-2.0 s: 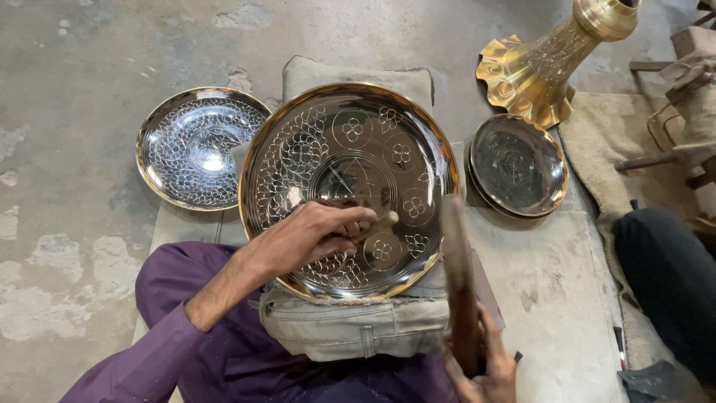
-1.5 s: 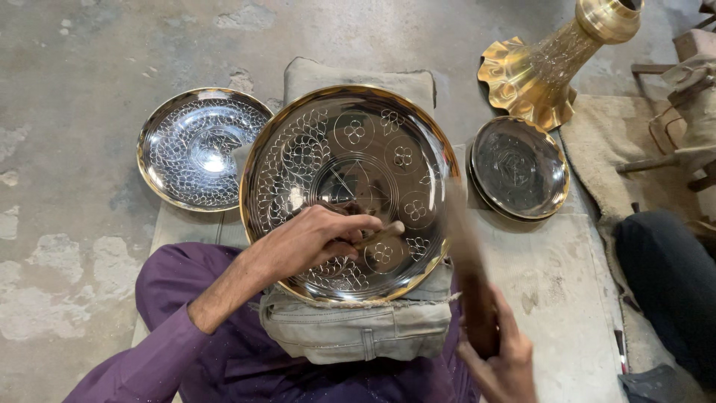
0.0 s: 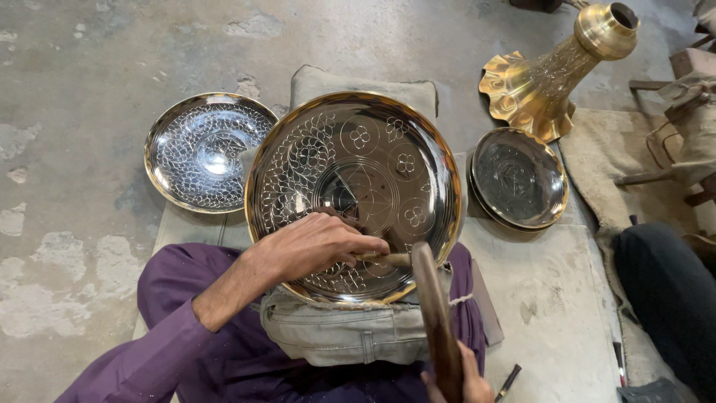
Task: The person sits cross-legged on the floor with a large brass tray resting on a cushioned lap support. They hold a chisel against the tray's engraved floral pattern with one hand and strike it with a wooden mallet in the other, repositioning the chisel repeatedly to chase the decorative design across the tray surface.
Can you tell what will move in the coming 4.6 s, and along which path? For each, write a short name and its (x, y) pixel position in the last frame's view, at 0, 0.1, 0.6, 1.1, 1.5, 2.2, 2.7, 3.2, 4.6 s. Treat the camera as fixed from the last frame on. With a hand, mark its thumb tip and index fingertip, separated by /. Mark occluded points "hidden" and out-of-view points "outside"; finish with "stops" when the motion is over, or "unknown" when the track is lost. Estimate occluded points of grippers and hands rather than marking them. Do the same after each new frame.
small engraving chisel: (389, 259) (383, 242) (338, 223) (337, 224) (314, 225) (318, 228) (329, 225) (366, 236) (322, 224)
wooden mallet stick: (437, 321) (447, 318) (451, 226) (415, 199) (379, 162) (390, 180) (397, 182) (467, 213) (392, 148)
left hand: (355, 262)/(384, 250) (354, 250)/(388, 233) (336, 253)/(337, 213) (330, 252)/(330, 214) (327, 252)/(311, 220) (329, 254)/(316, 217) (334, 252)/(325, 218) (342, 267)/(361, 227) (333, 251)/(319, 217)
right hand: (429, 371)/(460, 339) (436, 371)/(466, 333) (473, 280)/(483, 230) (452, 220)/(431, 171) (438, 193)/(406, 152) (443, 198)/(408, 156) (451, 217)/(422, 168) (468, 267)/(471, 215) (447, 203)/(425, 157)

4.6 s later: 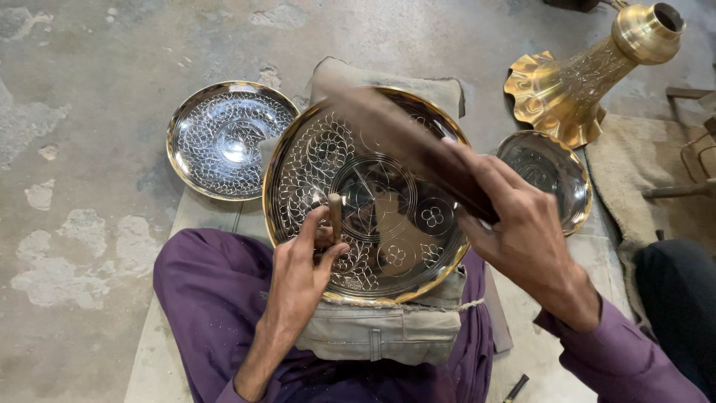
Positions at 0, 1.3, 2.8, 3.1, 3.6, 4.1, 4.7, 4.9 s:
small engraving chisel: (336, 218) (396, 242) (358, 227) (351, 225) (379, 233) (396, 244) stops
wooden mallet stick: (412, 146) (591, 248) (450, 172) (432, 190) (482, 198) (508, 235) (470, 259) (510, 246)
left hand: (345, 245)/(334, 211) (375, 264)/(399, 229) (356, 254)/(354, 217) (354, 252)/(349, 218) (368, 261)/(379, 226) (371, 268)/(393, 232) stops
right hand: (465, 204)/(445, 157) (452, 291)/(468, 281) (486, 231)/(478, 180) (481, 225)/(457, 171) (492, 257)/(496, 204) (486, 280)/(493, 257) (493, 295)/(502, 269) (485, 284)/(495, 258)

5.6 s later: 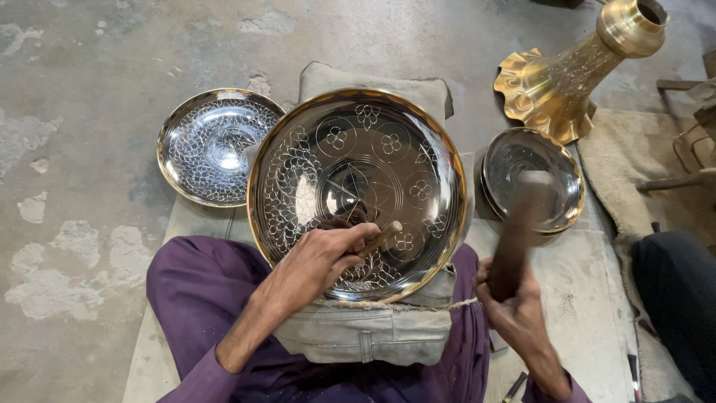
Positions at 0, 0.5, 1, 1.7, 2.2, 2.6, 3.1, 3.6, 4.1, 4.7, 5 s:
small engraving chisel: (381, 236) (354, 216) (356, 220) (327, 228) (324, 227) (339, 229) (340, 227) (333, 232) (303, 250) (134, 293) (111, 287)
wooden mallet stick: (518, 237) (584, 273) (428, 196) (441, 195) (431, 186) (453, 192) (448, 193) (434, 196) (468, 205) (538, 331) (531, 332)
left hand: (359, 265)/(377, 229) (354, 245)/(352, 208) (350, 243)/(353, 208) (347, 242)/(329, 225) (345, 245)/(327, 231) (352, 245)/(335, 223) (349, 248)/(336, 214) (348, 248)/(334, 224) (327, 247)/(313, 233) (144, 282)/(148, 289) (129, 273)/(129, 277)
right hand: (478, 278)/(485, 260) (448, 302)/(469, 286) (481, 222)/(465, 170) (454, 201)/(407, 175) (440, 197)/(395, 165) (445, 199)/(409, 167) (472, 198)/(428, 173) (450, 205)/(410, 173) (491, 211)/(448, 179) (463, 323)/(480, 321) (456, 321)/(472, 320)

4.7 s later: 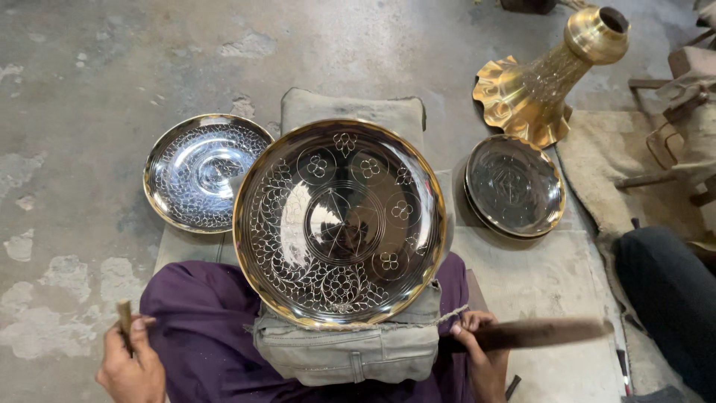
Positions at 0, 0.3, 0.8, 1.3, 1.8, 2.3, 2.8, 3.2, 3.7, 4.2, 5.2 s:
small engraving chisel: (126, 325) (103, 320) (254, 289) (199, 226) (320, 227) (359, 227) (384, 235) (387, 240) (388, 245) (319, 214) (380, 236)
wooden mallet stick: (528, 334) (521, 335) (495, 326) (490, 323) (499, 310) (483, 251) (447, 233) (452, 225) (437, 249) (454, 220) (474, 236)
left hand: (136, 313)/(140, 319) (120, 304)/(120, 308) (268, 286)/(264, 294) (211, 228)/(208, 215) (331, 246)/(332, 209) (354, 253)/(362, 212) (365, 258)/(381, 228) (366, 260)/(385, 231) (362, 266)/(388, 235) (327, 245)/(321, 207) (364, 258)/(382, 225)
right hand: (456, 330)/(472, 327) (449, 329)/(464, 327) (437, 322)/(448, 323) (431, 318)/(442, 319) (435, 315)/(442, 314) (450, 315)/(475, 282) (450, 289)/(468, 255) (466, 280)/(481, 230) (474, 291)/(469, 248) (434, 272)/(447, 257) (447, 297)/(466, 282)

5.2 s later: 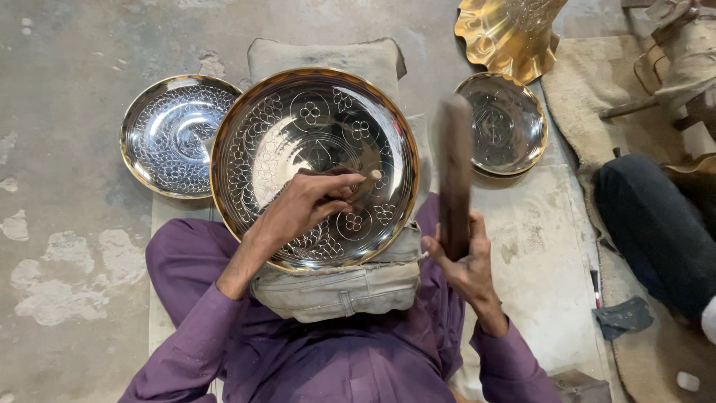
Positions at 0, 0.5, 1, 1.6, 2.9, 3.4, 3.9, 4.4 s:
small engraving chisel: (364, 187) (368, 193) (358, 183) (336, 181) (384, 217) (387, 231) (383, 215) (365, 190)
wooden mallet stick: (454, 179) (415, 192) (406, 147) (379, 138) (476, 236) (441, 245) (432, 212) (429, 168)
left hand: (349, 209)/(364, 176) (350, 212)/(372, 182) (348, 207)/(356, 174) (343, 204)/(334, 175) (356, 220)/(388, 203) (355, 219)/(390, 216) (347, 209)/(385, 202) (342, 214)/(359, 181)
right hand: (430, 239)/(448, 223) (446, 228)/(460, 206) (451, 192)/(459, 167) (437, 189)/(443, 165) (436, 254)/(449, 249) (429, 262)/(445, 251) (440, 254)/(453, 242) (453, 219)/(465, 197)

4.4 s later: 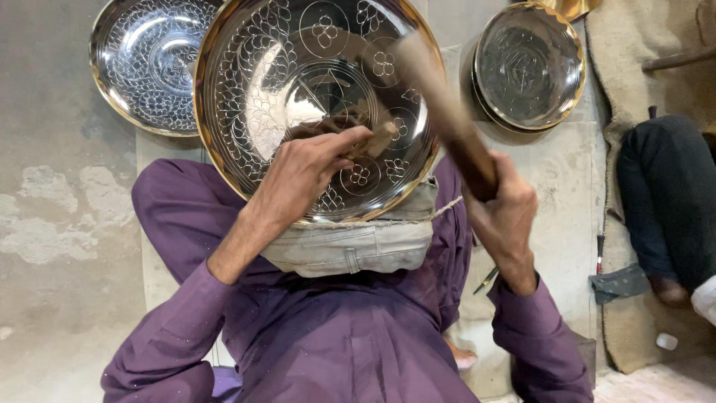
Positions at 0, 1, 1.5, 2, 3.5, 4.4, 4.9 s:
small engraving chisel: (375, 139) (318, 138) (370, 134) (377, 140) (390, 174) (339, 141) (310, 147)
wooden mallet stick: (447, 118) (368, 99) (406, 80) (439, 106) (441, 181) (444, 67) (328, 73)
left hand: (348, 164)/(369, 129) (336, 164)/(316, 130) (355, 163)/(363, 123) (356, 168)/(373, 129) (347, 169)/(391, 157) (336, 168)/(330, 130) (328, 169)/(309, 141)
right hand: (468, 177)/(485, 153) (439, 119)/(417, 83) (469, 149)/(471, 104) (476, 162)/(489, 127) (444, 220)/(458, 201) (447, 128)/(461, 72) (428, 110)/(405, 56)

